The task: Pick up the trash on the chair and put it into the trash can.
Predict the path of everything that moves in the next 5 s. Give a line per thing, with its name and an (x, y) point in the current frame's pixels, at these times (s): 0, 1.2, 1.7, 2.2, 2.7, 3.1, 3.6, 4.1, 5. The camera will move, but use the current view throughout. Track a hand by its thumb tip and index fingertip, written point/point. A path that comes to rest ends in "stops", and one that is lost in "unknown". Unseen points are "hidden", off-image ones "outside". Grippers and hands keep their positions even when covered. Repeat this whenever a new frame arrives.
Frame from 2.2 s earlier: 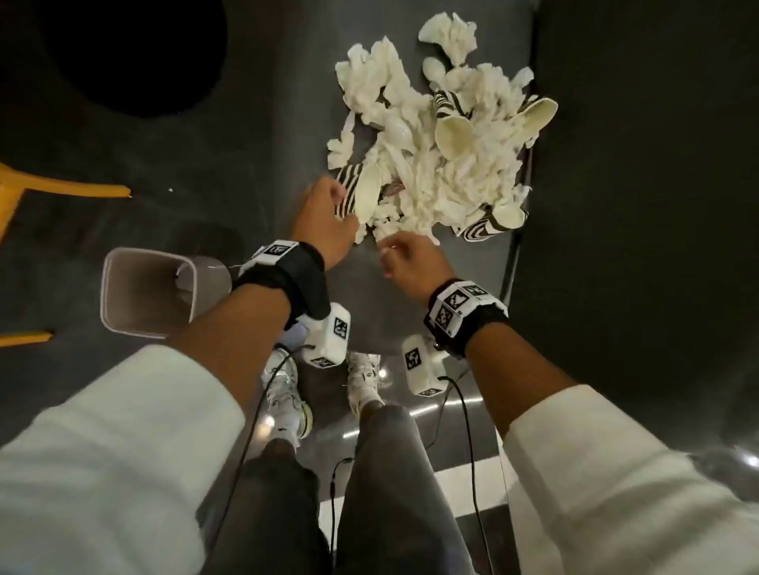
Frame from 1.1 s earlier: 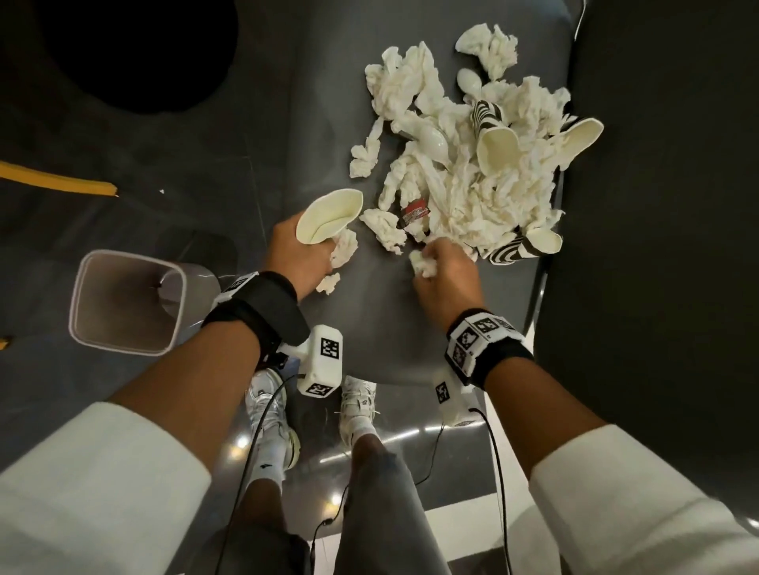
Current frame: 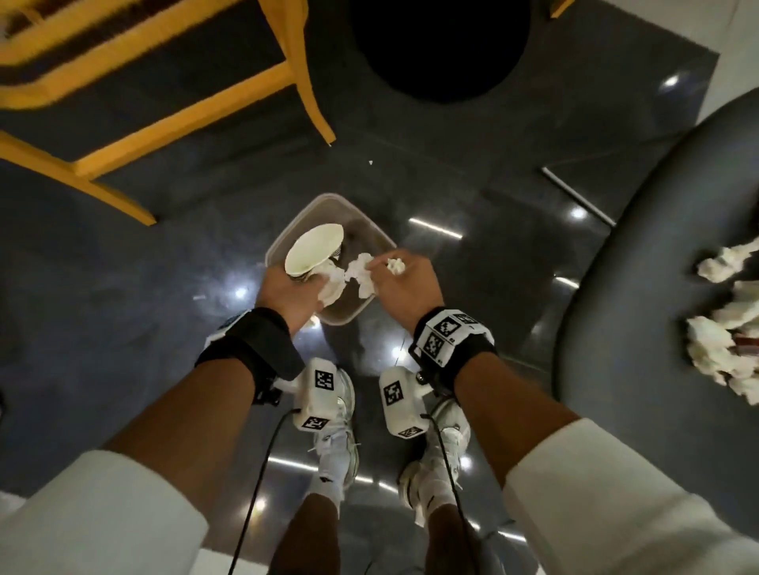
zebra-striped paper cup: (314, 251) (342, 261) (342, 261) (342, 261) (342, 261) (342, 261) (342, 261) hidden hidden
zebra-striped paper cup: outside outside outside outside outside outside (576, 249) (316, 246) hidden
zebra-striped paper cup: hidden hidden hidden outside outside outside (675, 320) (351, 260) hidden
small crumpled tissue: hidden hidden hidden hidden hidden hidden hidden (702, 344) (716, 356)
left hand: (328, 277)/(322, 262) outside outside outside outside outside (579, 227)/(553, 231) (297, 227)/(302, 252) (748, 314)/(754, 299)
right hand: (371, 269)/(367, 269) outside outside outside outside outside (719, 293)/(714, 305) (342, 258)/(362, 246) (711, 382)/(715, 348)

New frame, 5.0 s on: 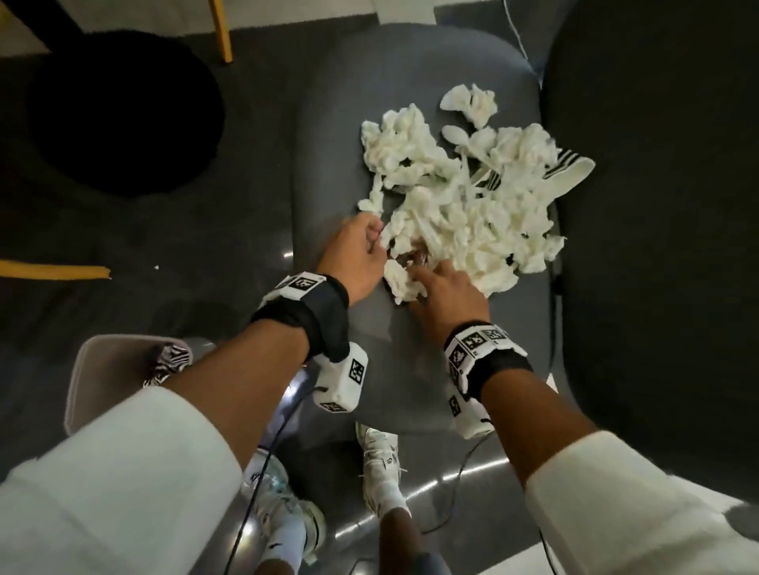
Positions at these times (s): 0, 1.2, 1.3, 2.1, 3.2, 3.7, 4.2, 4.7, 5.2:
small crumpled tissue: (382, 237) (306, 231) (292, 240) (84, 397) hidden hidden hidden hidden hidden
small crumpled tissue: (402, 282) (394, 295) (401, 287) (120, 378) hidden hidden hidden hidden hidden
bunch of crumpled tissues: (457, 231) (457, 231) (457, 231) hidden (463, 257) (477, 255) (472, 222) (449, 200) (359, 254)
left hand: (379, 249)/(383, 233) (332, 224)/(326, 242) (310, 225)/(307, 254) (78, 397)/(79, 381) (485, 246)/(488, 207) (461, 302)/(466, 267) (460, 193)/(458, 217) (427, 146)/(411, 168) (331, 220)/(345, 217)
right hand: (414, 301)/(408, 272) (395, 303)/(402, 292) (399, 291)/(413, 285) (109, 396)/(137, 356) (475, 255)/(472, 244) (525, 250)/(517, 240) (497, 246)/(485, 228) (530, 210)/(524, 174) (376, 276)/(368, 252)

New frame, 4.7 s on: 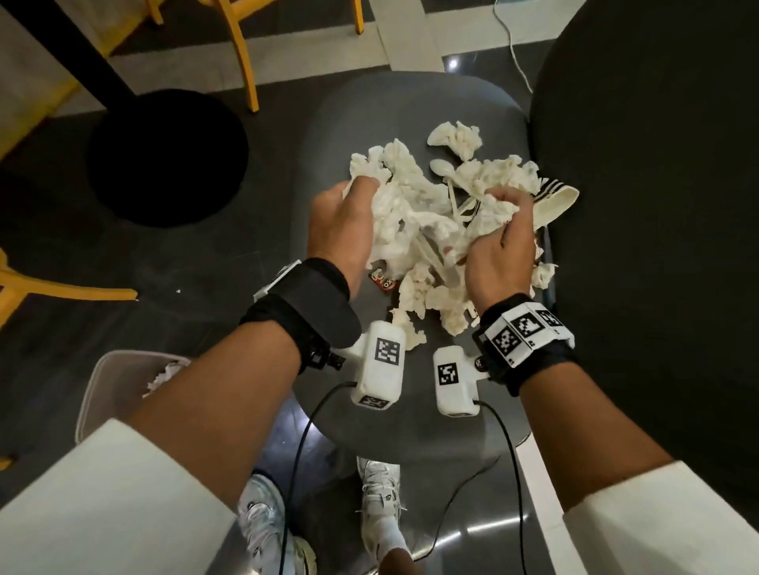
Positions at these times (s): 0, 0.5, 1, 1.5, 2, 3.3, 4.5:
bunch of crumpled tissues: (415, 225) (332, 277) (204, 273) (64, 393) (124, 400) hidden hidden
clear plastic wrap with tissue: hidden hidden hidden hidden hidden (430, 237) (468, 218)
wad of white tissue: hidden hidden hidden (381, 334) (381, 334) (438, 310) (522, 261)
left hand: (381, 175)/(371, 195) (301, 244)/(310, 241) (169, 260)/(173, 259) (41, 378)/(52, 379) (106, 390)/(116, 395) (401, 268)/(399, 224) (432, 204)/(432, 190)
right hand: (497, 235)/(487, 201) (352, 299)/(347, 275) (213, 249)/(170, 232) (62, 374)/(83, 358) (146, 386)/(154, 387) (439, 323)/(446, 301) (508, 235)/(508, 237)

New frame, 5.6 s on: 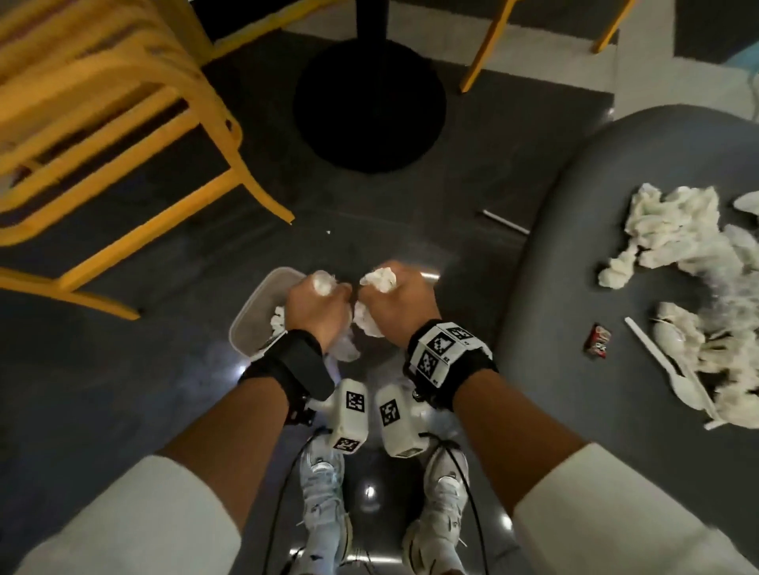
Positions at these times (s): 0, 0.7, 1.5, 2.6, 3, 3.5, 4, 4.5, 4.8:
clear plastic wrap with tissue: (331, 308) (271, 311) (445, 321) hidden hidden hidden hidden hidden hidden
wad of white tissue: (374, 296) (302, 322) hidden hidden hidden hidden hidden hidden hidden
long crumpled tissue: (650, 225) (650, 225) (650, 225) (659, 248) (666, 229) (401, 258) (258, 320) hidden hidden
bunch of white plastic cutlery: (672, 368) (672, 368) (645, 348) (660, 344) (649, 317) (448, 284) (301, 324) hidden hidden
left hand: (349, 282)/(349, 292) (272, 319)/(285, 308) (646, 326)/(650, 311) (668, 250)/(680, 230) (676, 237)/(666, 238) (405, 267)/(409, 255) (263, 327)/(263, 324) (306, 305)/(302, 308) (471, 277)/(464, 258)
right hand: (363, 287)/(366, 283) (302, 324)/(309, 319) (683, 383)/(683, 352) (689, 383)/(689, 373) (662, 350)/(676, 356) (457, 306)/(459, 312) (296, 340)/(302, 341) (396, 309)/(387, 311) (657, 305)/(654, 295)

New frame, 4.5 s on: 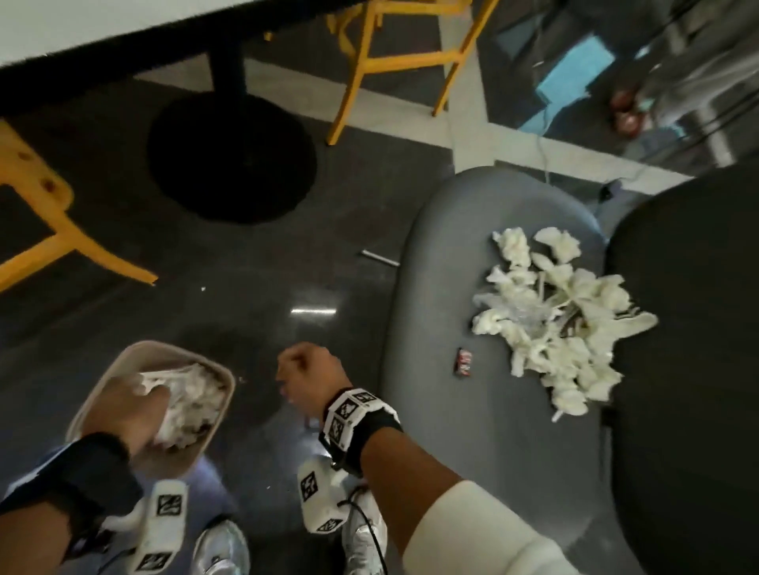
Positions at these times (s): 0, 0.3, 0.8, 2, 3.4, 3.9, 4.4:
zebra-striped paper cup: (629, 324) (629, 324) (629, 324) (590, 248) (139, 422) (150, 411) (161, 401)
wad of white tissue: hidden (635, 380) (639, 375) (632, 336) (171, 401) hidden hidden
left hand: (174, 384)/(172, 387) (352, 325)/(343, 308) (584, 316)/(588, 303) (605, 231)/(600, 234) (108, 415)/(107, 429) (164, 369)/(167, 369) (491, 368)/(499, 349)
right hand: (281, 370)/(273, 373) (500, 328)/(498, 319) (589, 363)/(578, 373) (597, 344)/(596, 338) (197, 357)/(200, 371) (214, 386)/(219, 390) (535, 388)/(532, 374)

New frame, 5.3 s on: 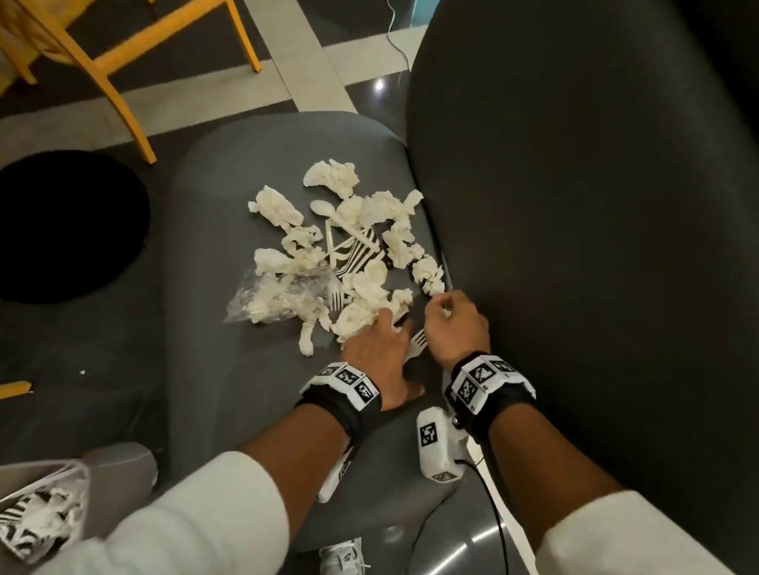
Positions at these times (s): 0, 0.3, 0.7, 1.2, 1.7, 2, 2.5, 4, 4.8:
white plastic fork: (415, 345) (403, 333) (240, 338) outside outside hidden hidden hidden hidden
crumpled white tissue: hidden hidden hidden hidden hidden hidden (239, 310) (277, 297) (7, 483)
crumpled white tissue: hidden hidden hidden hidden hidden (359, 317) (359, 317) (355, 321) (5, 457)
left hand: (424, 389)/(409, 325) (391, 370)/(392, 342) (238, 349)/(262, 355) outside outside outside (64, 406)/(80, 395) (263, 291)/(268, 307) outside
right hand: (433, 304)/(428, 305) (428, 308)/(422, 314) (298, 313)/(296, 344) outside outside (40, 486)/(37, 473) (192, 350)/(187, 359) (342, 319)/(352, 325) outside/(13, 485)

